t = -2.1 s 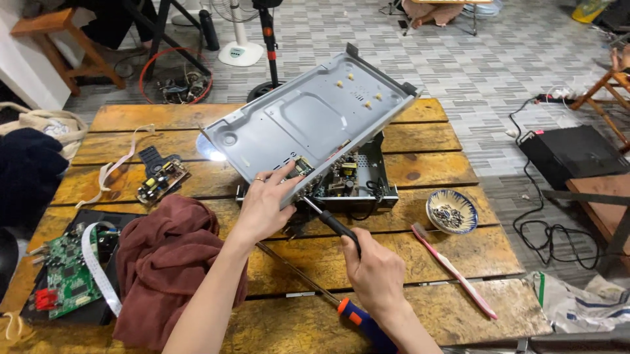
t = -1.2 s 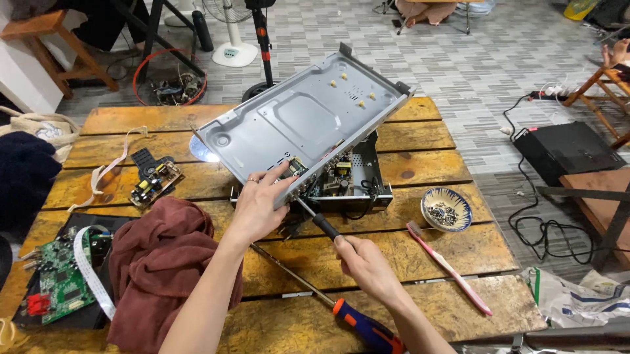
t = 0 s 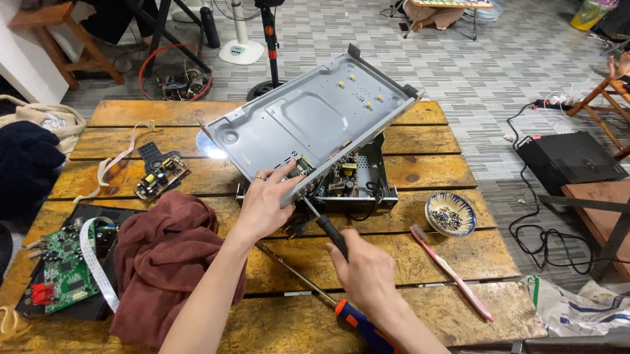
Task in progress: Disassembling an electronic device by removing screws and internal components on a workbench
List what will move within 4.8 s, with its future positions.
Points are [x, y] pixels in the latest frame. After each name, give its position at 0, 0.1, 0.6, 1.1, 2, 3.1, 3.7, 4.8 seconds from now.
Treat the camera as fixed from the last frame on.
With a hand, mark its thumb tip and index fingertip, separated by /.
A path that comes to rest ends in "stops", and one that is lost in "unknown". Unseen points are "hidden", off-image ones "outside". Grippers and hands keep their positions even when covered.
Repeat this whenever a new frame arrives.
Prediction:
gray metal chassis panel: [311, 124] [310, 124] [309, 122] [310, 122] [319, 122] [329, 113] [325, 111] [321, 111]
black-handled screwdriver: [331, 231] [331, 231] [334, 229] [332, 227] [335, 215] [369, 175] [362, 181] [371, 166]
left hand: [286, 206]/[303, 176] [287, 206]/[302, 176] [287, 206]/[303, 175] [286, 207]/[302, 176] [281, 207]/[297, 177] [317, 183]/[295, 172] [317, 181]/[298, 166] [315, 178]/[295, 167]
right hand: [329, 247]/[343, 244] [330, 244]/[347, 247] [344, 227]/[335, 249] [335, 239]/[341, 235] [338, 231]/[341, 218] [374, 191]/[386, 174] [380, 202]/[393, 191] [394, 183]/[401, 174]

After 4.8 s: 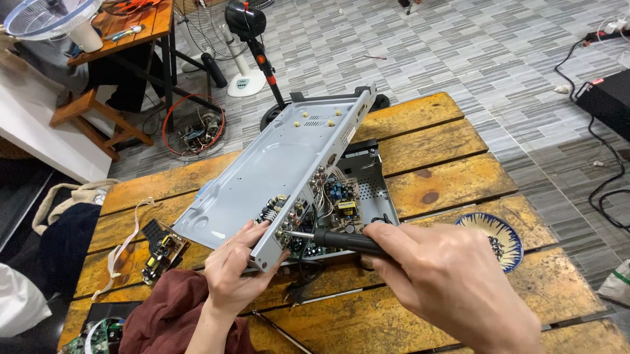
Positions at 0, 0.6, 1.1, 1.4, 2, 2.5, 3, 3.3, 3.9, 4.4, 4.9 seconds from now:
gray metal chassis panel: [278, 172] [276, 175] [288, 179] [293, 184] [288, 175] [285, 172] stops
black-handled screwdriver: [339, 241] [349, 246] [373, 287] [373, 295] [352, 293] [346, 292] [345, 292] [344, 292] [344, 296] [350, 292] [351, 288]
left hand: [287, 253]/[258, 250] [290, 257]/[260, 260] [295, 284]/[269, 287] [283, 305]/[271, 283] [291, 226]/[302, 205] [292, 225]/[302, 205] [292, 226]/[301, 205] [292, 226]/[301, 205] [294, 225]/[310, 208] stops
right hand: [372, 258]/[380, 245] [373, 261]/[377, 246] [395, 292]/[396, 280] [395, 317]/[393, 303] [367, 313]/[369, 301] [364, 311]/[362, 297] [364, 310]/[358, 291] [363, 311]/[357, 290] [355, 310]/[361, 299] [363, 298]/[358, 304] [359, 302]/[363, 284]

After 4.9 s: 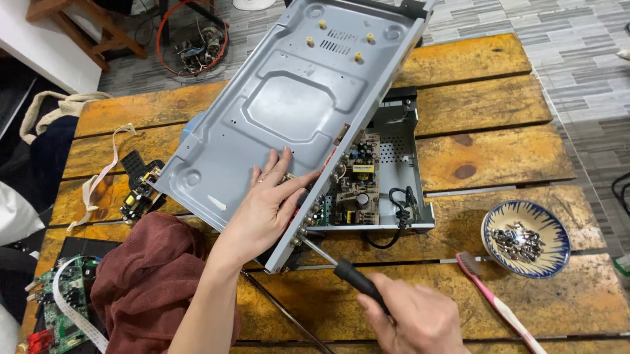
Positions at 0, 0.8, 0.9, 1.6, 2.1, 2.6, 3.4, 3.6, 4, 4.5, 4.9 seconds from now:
gray metal chassis panel: [290, 116] [285, 121] [285, 121] [270, 129] [269, 131] [267, 124] [269, 132] stops
black-handled screwdriver: [354, 278] [362, 268] [363, 269] [354, 282] [308, 299] [319, 278] [298, 285] stops
left hand: [299, 191]/[319, 172] [300, 190]/[318, 172] [300, 190]/[319, 172] [293, 201]/[313, 181] [275, 255]/[277, 210] [247, 242]/[247, 209] [244, 249]/[249, 213] stops
right hand: [363, 297]/[370, 275] [378, 288]/[387, 264] [376, 289]/[385, 263] [373, 316]/[378, 290] [326, 335]/[319, 312] [329, 301]/[345, 293] [305, 315]/[320, 303] stops

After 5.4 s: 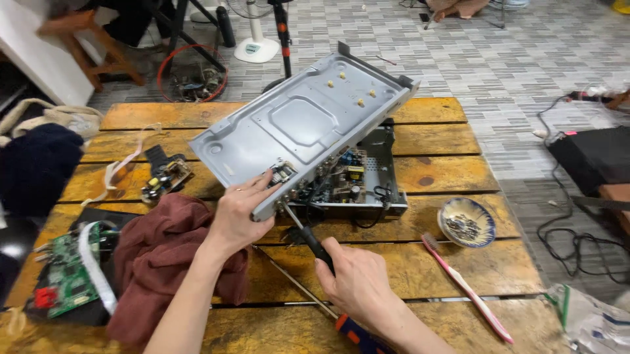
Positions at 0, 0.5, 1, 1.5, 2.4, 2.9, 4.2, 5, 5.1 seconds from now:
black-handled screwdriver: [312, 242] [332, 229] [330, 234] [330, 233] [331, 238] [336, 232] [328, 239] [342, 228] [341, 226]
left hand: [269, 214]/[281, 184] [278, 216]/[285, 188] [278, 218]/[286, 188] [276, 216]/[285, 189] [281, 218]/[289, 188] stops
right hand: [317, 260]/[331, 260] [342, 242]/[350, 234] [337, 246]/[346, 241] [340, 248]/[347, 239] [336, 254]/[351, 253] [345, 248]/[357, 244] [334, 257]/[340, 242] [353, 236]/[353, 227] [353, 235]/[353, 226]

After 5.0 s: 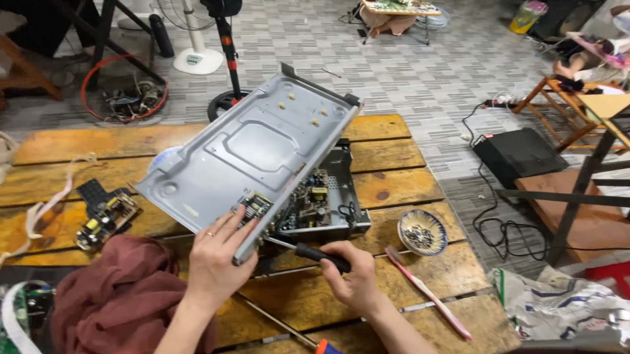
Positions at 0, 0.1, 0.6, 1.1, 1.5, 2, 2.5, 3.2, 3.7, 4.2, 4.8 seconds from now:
gray metal chassis panel: [252, 155] [253, 154] [255, 154] [250, 156] [249, 160] [249, 160] [249, 161] [266, 158] stops
black-handled screwdriver: [312, 254] [311, 251] [310, 255] [310, 253] [310, 252] [305, 256] [315, 277] [313, 265] stops
right hand: [324, 261]/[323, 252] [324, 260]/[323, 251] [318, 265]/[318, 253] [325, 266]/[325, 251] [317, 260]/[320, 251] [314, 267]/[311, 255] [323, 287]/[318, 279] [320, 276]/[315, 263] stops

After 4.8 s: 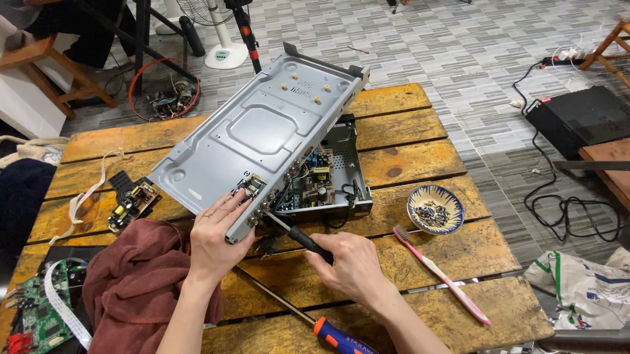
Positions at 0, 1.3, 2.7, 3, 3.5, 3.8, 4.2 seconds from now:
gray metal chassis panel: [260, 135] [246, 138] stops
black-handled screwdriver: [305, 240] [299, 232] [304, 238] [323, 236] [317, 231] [322, 238] [320, 239]
left hand: [250, 225]/[249, 201] [248, 230]/[249, 200] [251, 227]/[248, 200] [255, 233]/[247, 195] [254, 211]/[260, 183] [254, 210]/[261, 188] [251, 206]/[259, 190]
right hand: [309, 252]/[310, 238] [300, 239]/[306, 234] [314, 242]/[315, 249] [331, 242]/[325, 228] [329, 228]/[324, 227] [332, 248]/[330, 244] [335, 248]/[335, 247]

